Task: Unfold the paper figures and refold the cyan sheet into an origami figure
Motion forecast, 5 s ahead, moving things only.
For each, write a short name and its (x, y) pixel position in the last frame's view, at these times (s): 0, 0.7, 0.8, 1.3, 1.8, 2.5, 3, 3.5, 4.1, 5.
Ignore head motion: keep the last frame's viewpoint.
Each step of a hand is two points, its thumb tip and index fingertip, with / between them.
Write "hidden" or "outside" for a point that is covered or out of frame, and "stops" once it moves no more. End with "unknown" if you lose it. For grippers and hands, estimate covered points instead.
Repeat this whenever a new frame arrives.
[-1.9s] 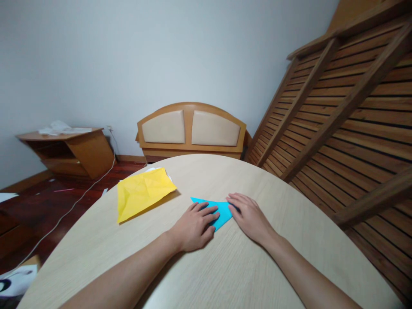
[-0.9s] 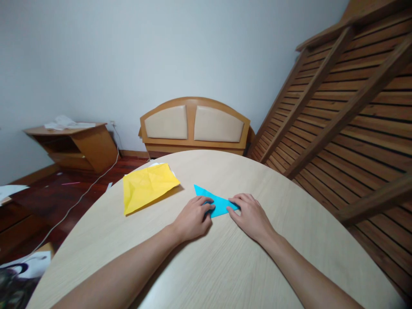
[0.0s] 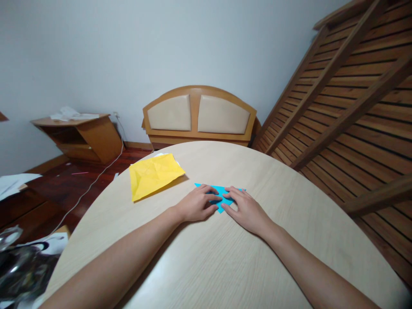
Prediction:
cyan origami paper: (220, 196) (221, 194) (222, 194) (220, 194) (221, 194) (222, 198) (219, 198) (218, 197) (223, 208) (219, 197)
left hand: (219, 207)/(223, 204) (221, 208)/(223, 206) (221, 209)/(222, 206) (221, 208)/(222, 203) (220, 208)/(221, 204) (221, 212)/(222, 196) (221, 208)/(213, 185) (207, 187)/(203, 179) (219, 205)/(221, 202) (218, 208)/(222, 198)
right hand: (224, 204)/(222, 198) (221, 211)/(222, 192) (226, 206)/(228, 187) (226, 213)/(221, 195) (242, 194)/(242, 182) (231, 206)/(223, 199) (223, 209)/(219, 203) (223, 209)/(219, 203) (226, 208)/(221, 205) (228, 206)/(223, 200)

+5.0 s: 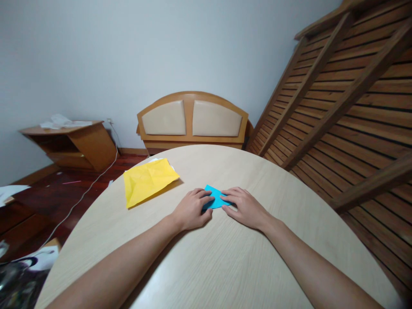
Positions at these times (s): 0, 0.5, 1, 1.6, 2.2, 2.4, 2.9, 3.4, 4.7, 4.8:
left hand: (212, 210)/(216, 200) (213, 210)/(214, 201) (214, 211)/(214, 204) (212, 212)/(213, 200) (213, 211)/(213, 202) (213, 212)/(213, 201) (213, 211)/(213, 202) (213, 211)/(213, 203) (214, 203)/(217, 203) (215, 203)/(217, 203)
right hand: (222, 207)/(217, 202) (230, 209)/(222, 205) (234, 205)/(224, 199) (234, 208)/(225, 203) (233, 206)/(226, 203) (233, 206)/(226, 203) (232, 203)/(226, 203) (230, 200)/(228, 203) (223, 201)/(220, 201) (220, 202)/(218, 201)

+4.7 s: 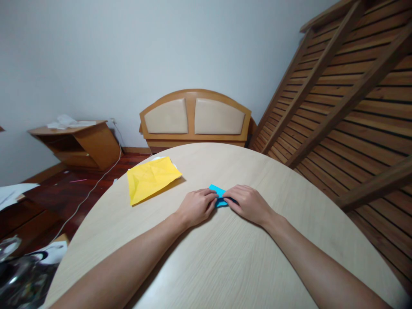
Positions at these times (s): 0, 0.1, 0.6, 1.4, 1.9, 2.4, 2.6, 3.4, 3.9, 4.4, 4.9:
cyan origami paper: (218, 197) (219, 196) (220, 190) (222, 198) (225, 199) (226, 198) (226, 199) (224, 207) (226, 222) (228, 229) (222, 212)
left hand: (217, 201)/(220, 201) (218, 200)/(220, 201) (214, 193)/(209, 174) (213, 199)/(211, 177) (210, 201)/(216, 181) (215, 209)/(226, 194) (219, 202)/(224, 195) (215, 194)/(216, 196) (218, 201)/(219, 204) (218, 206)/(219, 210) (213, 192)/(214, 196)
right hand: (225, 199)/(222, 199) (223, 200)/(221, 199) (229, 190)/(226, 190) (232, 188)/(231, 188) (232, 185)/(231, 183) (236, 183)/(229, 182) (232, 186)/(230, 182) (226, 191)/(224, 190) (223, 197)/(220, 199) (220, 202)/(221, 206) (223, 199)/(219, 196)

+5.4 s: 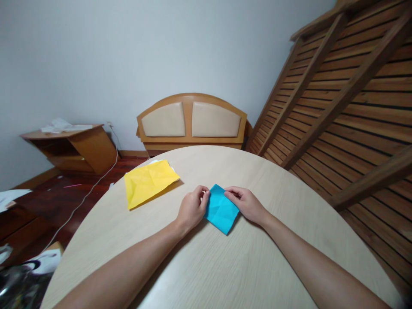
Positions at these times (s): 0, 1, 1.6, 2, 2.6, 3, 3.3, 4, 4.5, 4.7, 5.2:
cyan origami paper: (221, 209) (227, 214) (228, 215) (226, 211) (217, 200) (214, 194) (214, 195) (218, 204) stops
left hand: (209, 192)/(210, 194) (216, 198)/(215, 199) (216, 199)/(217, 201) (213, 197)/(214, 198) (207, 201)/(215, 194) (206, 200)/(210, 193) (207, 202)/(209, 192) (211, 212)/(216, 198) (216, 208)/(220, 203) (214, 209)/(218, 203) (213, 206)/(212, 194)
right hand: (224, 193)/(220, 196) (224, 191)/(223, 192) (226, 189)/(225, 193) (228, 189)/(225, 188) (217, 208)/(210, 204) (211, 223)/(205, 208) (223, 216)/(216, 209) (225, 212)/(217, 203) (224, 202)/(220, 201) (222, 200)/(221, 200) (223, 203)/(220, 193)

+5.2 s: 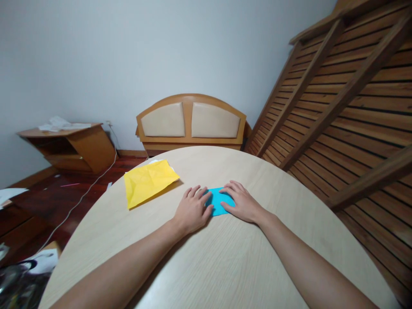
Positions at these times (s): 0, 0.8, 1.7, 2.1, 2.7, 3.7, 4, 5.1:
left hand: (212, 206)/(212, 194) (216, 214)/(213, 198) (209, 205)/(214, 202) (212, 208)/(213, 207) (216, 215)/(214, 201) (209, 197)/(210, 203) (214, 204)/(212, 198) (207, 194)/(209, 195)
right hand: (222, 203)/(219, 193) (222, 202)/(215, 194) (220, 205)/(216, 200) (223, 205)/(217, 199) (228, 201)/(218, 193) (221, 198)/(217, 195) (224, 194)/(220, 195) (223, 194)/(221, 193)

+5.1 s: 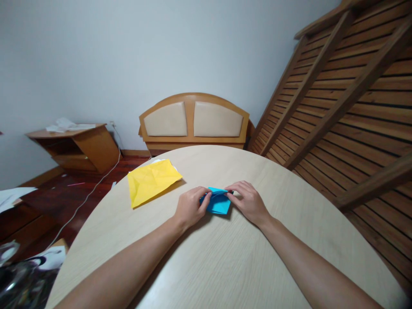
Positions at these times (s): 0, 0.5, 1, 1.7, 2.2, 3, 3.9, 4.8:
left hand: (210, 194)/(212, 195) (203, 186)/(206, 188) (207, 190)/(210, 191) (212, 197)/(214, 200) (215, 201)/(215, 200) (214, 207)/(212, 200) (220, 213)/(214, 202) (219, 214)/(214, 209)
right hand: (226, 193)/(224, 193) (228, 192)/(228, 182) (227, 193)/(228, 194) (228, 197)/(225, 199) (225, 202)/(221, 205) (229, 204)/(223, 203) (232, 198)/(226, 198) (233, 199)/(224, 196)

